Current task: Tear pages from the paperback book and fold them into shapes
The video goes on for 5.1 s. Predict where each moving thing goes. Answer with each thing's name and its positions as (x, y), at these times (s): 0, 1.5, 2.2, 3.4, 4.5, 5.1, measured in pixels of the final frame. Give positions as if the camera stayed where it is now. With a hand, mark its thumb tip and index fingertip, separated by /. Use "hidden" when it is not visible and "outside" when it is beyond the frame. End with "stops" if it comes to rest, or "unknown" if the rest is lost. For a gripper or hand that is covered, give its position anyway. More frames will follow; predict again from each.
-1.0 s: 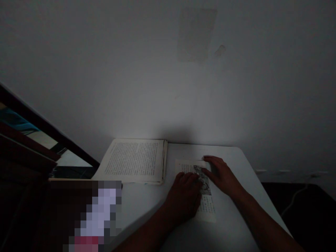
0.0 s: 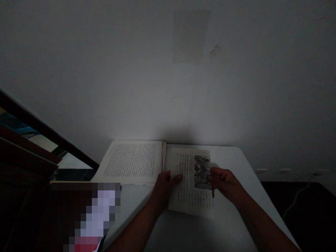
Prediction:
loose printed book page with illustration: (191, 182) (193, 182) (200, 190) (198, 198) (196, 203) (195, 206)
left hand: (183, 176)/(184, 177) (181, 180)/(187, 175) (189, 182)/(192, 175) (185, 178)/(186, 181) (185, 179)/(184, 187) (182, 177)/(183, 184)
right hand: (208, 178)/(202, 175) (212, 182)/(203, 166) (206, 179)/(202, 174) (202, 180)/(201, 181) (202, 178)/(200, 178) (202, 179)/(202, 186)

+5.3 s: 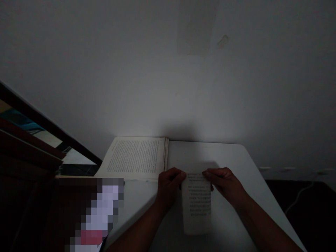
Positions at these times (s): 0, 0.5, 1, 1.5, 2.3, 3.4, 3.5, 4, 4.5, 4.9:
loose printed book page with illustration: (197, 201) (199, 209) (199, 211) (201, 206) (203, 211) (203, 211) (201, 209) (201, 204) (198, 199) (193, 192)
left hand: (184, 174)/(185, 181) (194, 181)/(193, 176) (193, 181)/(193, 183) (190, 177)/(189, 181) (195, 182)/(195, 181) (191, 177)/(193, 180) (190, 175)/(191, 179) (187, 172)/(189, 175) (186, 170)/(187, 173) (180, 166)/(181, 169)
right hand: (205, 175)/(205, 184) (202, 179)/(204, 188) (202, 180)/(205, 189) (203, 177)/(201, 183) (200, 184)/(204, 192) (197, 186)/(197, 191) (198, 186)/(198, 192) (199, 184)/(198, 189) (201, 182)/(201, 188) (206, 181)/(206, 188)

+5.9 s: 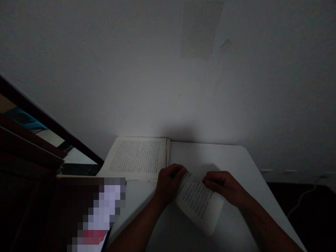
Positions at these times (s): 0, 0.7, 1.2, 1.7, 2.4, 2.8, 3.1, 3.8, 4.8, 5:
loose printed book page with illustration: (200, 201) (203, 196) (205, 196) (207, 200) (197, 172) (191, 169) (194, 172) (192, 171) (194, 169) (195, 169)
left hand: (185, 170)/(186, 173) (185, 172)/(187, 169) (188, 180)/(190, 170) (191, 184)/(192, 178) (181, 166)/(178, 169) (180, 166)/(178, 169) (182, 172)/(183, 168) (181, 169)/(178, 172) (180, 179)/(182, 175) (181, 178)/(182, 175)
right hand: (205, 182)/(206, 189) (207, 180)/(208, 184) (208, 179)/(210, 185) (206, 180)/(205, 185) (217, 169)/(215, 162) (198, 193)/(191, 180) (203, 192)/(189, 183) (200, 195)/(192, 188) (200, 197)/(189, 178) (198, 196)/(190, 180)

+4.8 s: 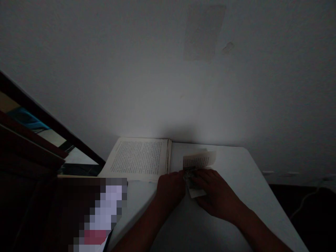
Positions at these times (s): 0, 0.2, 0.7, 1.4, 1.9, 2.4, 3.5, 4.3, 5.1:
left hand: (182, 180)/(184, 176) (183, 179)/(184, 177) (183, 179)/(184, 177) (182, 178)/(183, 174) (198, 195)/(201, 180) (200, 198)/(201, 180) (201, 198)/(199, 178) (200, 198)/(195, 177) (200, 197)/(193, 175)
right hand: (202, 198)/(191, 180) (200, 197)/(192, 181) (201, 187)/(195, 182) (206, 175)/(207, 186) (205, 176)/(207, 185) (206, 174)/(208, 183) (207, 173)/(208, 180) stops

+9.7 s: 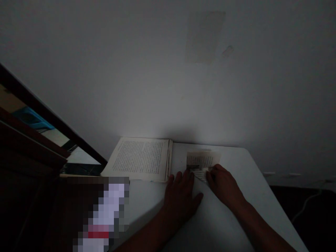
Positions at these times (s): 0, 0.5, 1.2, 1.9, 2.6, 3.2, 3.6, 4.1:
loose printed book page with illustration: (202, 167) (202, 168) (197, 171) (198, 173) (201, 175) (197, 179) (198, 203) (202, 204)
left hand: (201, 195)/(195, 175) (200, 196)/(198, 177) (189, 195)/(190, 179) (190, 195)/(190, 178) (190, 195)/(190, 179) (177, 174)/(174, 159) (182, 185)/(186, 183) (185, 199)/(189, 198)
right hand: (208, 172)/(209, 181) (208, 172)/(214, 180) (196, 190)/(194, 188) (203, 198)/(200, 196) (218, 181)/(220, 167) (220, 175)/(213, 171) (222, 195)/(209, 192) (214, 205)/(206, 200)

